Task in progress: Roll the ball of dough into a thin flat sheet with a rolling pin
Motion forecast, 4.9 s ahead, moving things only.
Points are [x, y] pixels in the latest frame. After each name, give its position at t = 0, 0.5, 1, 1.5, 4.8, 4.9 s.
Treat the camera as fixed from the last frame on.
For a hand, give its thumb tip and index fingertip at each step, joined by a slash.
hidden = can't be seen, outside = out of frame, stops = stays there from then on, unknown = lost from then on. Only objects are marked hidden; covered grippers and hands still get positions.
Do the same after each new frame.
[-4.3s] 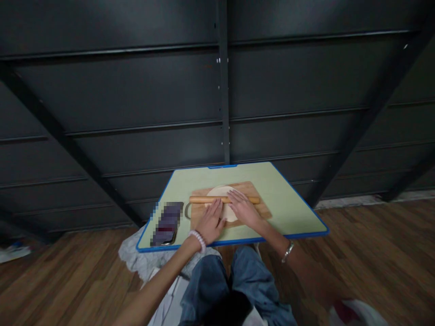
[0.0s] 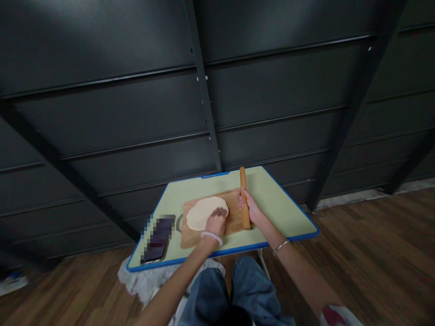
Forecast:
wooden rolling pin: [244, 197] [244, 196] [236, 186] [225, 206] [225, 210] [221, 211]
left hand: [220, 217]/[228, 212] [237, 239]/[232, 221] [211, 248]/[215, 244] [201, 224]/[204, 212] [219, 211]/[224, 206] [219, 214]/[224, 208]
right hand: [240, 186]/[241, 195] [241, 187]/[240, 193] [229, 179]/[231, 185] [221, 210]/[220, 200] [248, 236]/[244, 235] [243, 221]/[239, 217]

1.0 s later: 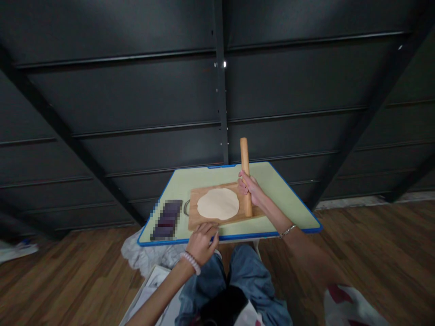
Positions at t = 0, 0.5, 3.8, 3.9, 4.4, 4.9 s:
wooden rolling pin: [246, 177] [232, 197] [231, 201] [228, 201] [229, 205] [229, 210]
left hand: [217, 233]/[221, 231] [208, 211]/[212, 200] [225, 201]/[230, 197] [225, 203]/[230, 198] [227, 212]/[229, 200] [221, 215]/[226, 205]
right hand: [240, 170]/[240, 177] [228, 200]/[227, 190] [255, 225]/[250, 225] [251, 211]/[246, 208] [246, 207]/[247, 197] [244, 224]/[246, 209]

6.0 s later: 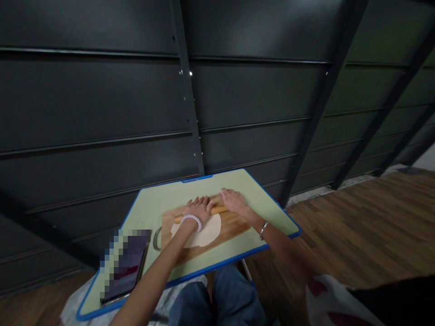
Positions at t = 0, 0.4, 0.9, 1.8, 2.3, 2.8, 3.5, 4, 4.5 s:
wooden rolling pin: [208, 212] [207, 207] [205, 207] [209, 213] [211, 220] [205, 228] [199, 237] [200, 241] [203, 238]
left hand: [212, 204]/[209, 198] [210, 193]/[206, 193] [205, 194]/[202, 192] [209, 206]/[209, 199] [207, 217]/[210, 214] [201, 232]/[206, 218] [197, 239]/[193, 237] [189, 251]/[193, 242] [191, 264]/[193, 247]
right hand: [222, 194]/[223, 192] [217, 186]/[217, 186] [217, 188]/[221, 186] [224, 208]/[223, 200] [225, 231]/[223, 220] [222, 242]/[218, 231] [221, 241]/[215, 232] [218, 236]/[210, 230] [203, 237]/[193, 226]

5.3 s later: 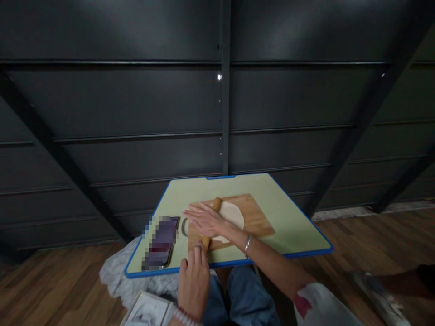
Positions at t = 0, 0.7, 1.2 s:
wooden rolling pin: [210, 225] [199, 224] [215, 224]
left hand: [198, 263]/[204, 245] [197, 251]/[190, 236] [212, 265]/[215, 241]
right hand: [191, 223]/[185, 215] [167, 219]/[168, 212] [196, 224]/[188, 217]

